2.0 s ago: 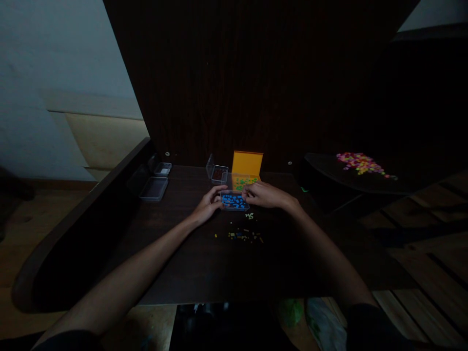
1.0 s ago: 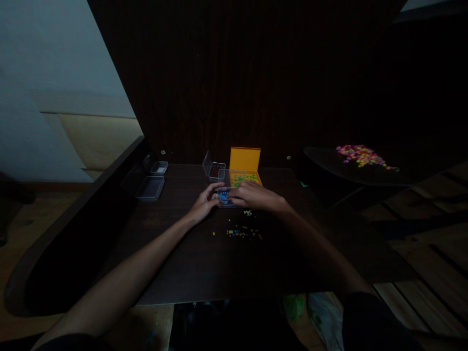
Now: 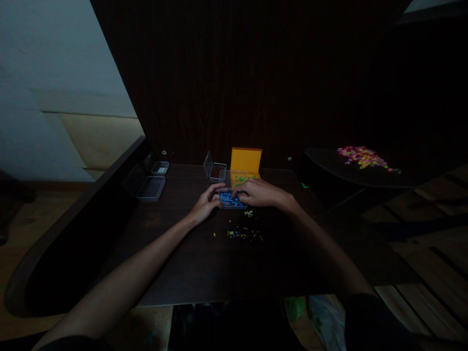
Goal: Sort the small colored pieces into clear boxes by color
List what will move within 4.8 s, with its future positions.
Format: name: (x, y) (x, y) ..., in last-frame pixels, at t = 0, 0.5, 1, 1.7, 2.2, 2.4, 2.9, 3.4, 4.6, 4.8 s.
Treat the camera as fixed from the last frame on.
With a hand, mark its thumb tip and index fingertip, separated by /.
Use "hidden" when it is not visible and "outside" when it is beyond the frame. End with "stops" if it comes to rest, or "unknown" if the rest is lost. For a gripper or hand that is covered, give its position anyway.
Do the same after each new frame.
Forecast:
right hand: (240, 197)/(233, 199) (250, 200)/(248, 203) (248, 201)/(247, 202) (241, 223)/(238, 225) (245, 231)/(241, 234) (245, 230)/(243, 232) (245, 233)/(243, 237) (247, 234)/(243, 236) (242, 234)/(241, 227) (243, 236)/(241, 227)

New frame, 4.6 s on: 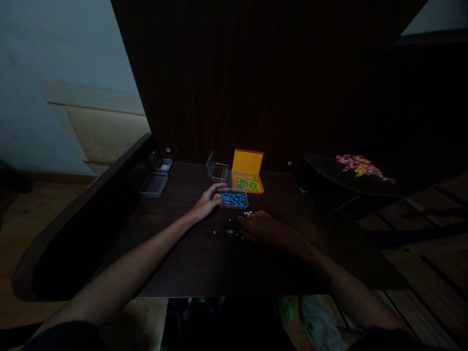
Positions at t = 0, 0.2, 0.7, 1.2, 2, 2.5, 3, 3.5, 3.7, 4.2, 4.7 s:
right hand: (241, 233)/(240, 227) (242, 235)/(240, 226) (233, 200)/(232, 199) (233, 203)/(230, 205) stops

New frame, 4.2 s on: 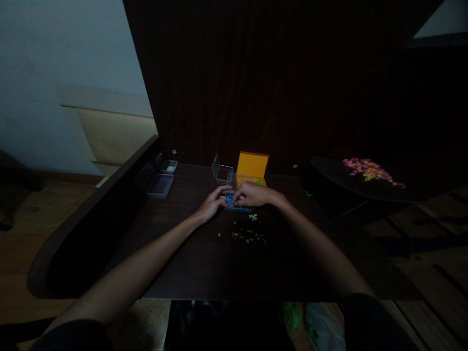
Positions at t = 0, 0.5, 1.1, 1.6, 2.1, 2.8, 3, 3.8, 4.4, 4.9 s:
right hand: (238, 204)/(232, 206) (240, 203)/(232, 205) (247, 205)/(235, 208) (246, 207)/(235, 209) (246, 206)/(235, 208) (248, 206)/(234, 209) (247, 206)/(233, 208) (239, 203)/(234, 201) (238, 204)/(235, 204) (243, 205)/(236, 207)

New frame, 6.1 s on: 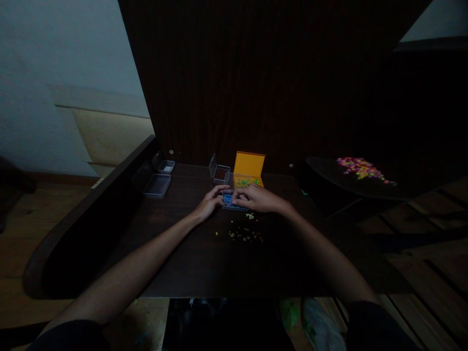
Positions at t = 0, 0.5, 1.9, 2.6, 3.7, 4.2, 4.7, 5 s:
clear box of blue pieces: (235, 199) (233, 200) (237, 197) (199, 184) (200, 173) stops
left hand: (222, 203)/(229, 188) (222, 203)/(229, 188) (226, 204)/(227, 197) (201, 198)/(194, 194) (206, 182)/(199, 180) (209, 178)/(201, 177) (201, 187)/(190, 179) (176, 190)/(165, 179)
right hand: (235, 203)/(234, 203) (230, 204)/(229, 206) (261, 204)/(259, 206) (261, 206)/(258, 210) (260, 208)/(258, 211) (261, 208)/(257, 212) (258, 209)/(255, 213) (255, 210)/(249, 211)

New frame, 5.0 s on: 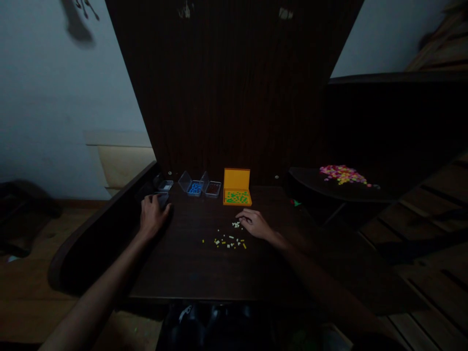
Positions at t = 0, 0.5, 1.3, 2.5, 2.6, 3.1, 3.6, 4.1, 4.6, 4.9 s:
large empty clear hinged box: (156, 200) (155, 199) (222, 200) (233, 209) (230, 206) (223, 203) stops
left hand: (171, 204)/(163, 195) (164, 208)/(163, 211) (215, 215)/(219, 211) (227, 225)/(228, 198) (224, 220)/(223, 195) (220, 216)/(218, 195) stops
right hand: (241, 219)/(236, 220) (242, 219)/(235, 220) (247, 205)/(241, 201) (248, 200)/(240, 208) (248, 202)/(241, 210) (235, 232)/(233, 218) (234, 228)/(232, 223) (235, 227)/(233, 221) (239, 225)/(235, 224) (243, 225)/(237, 225)

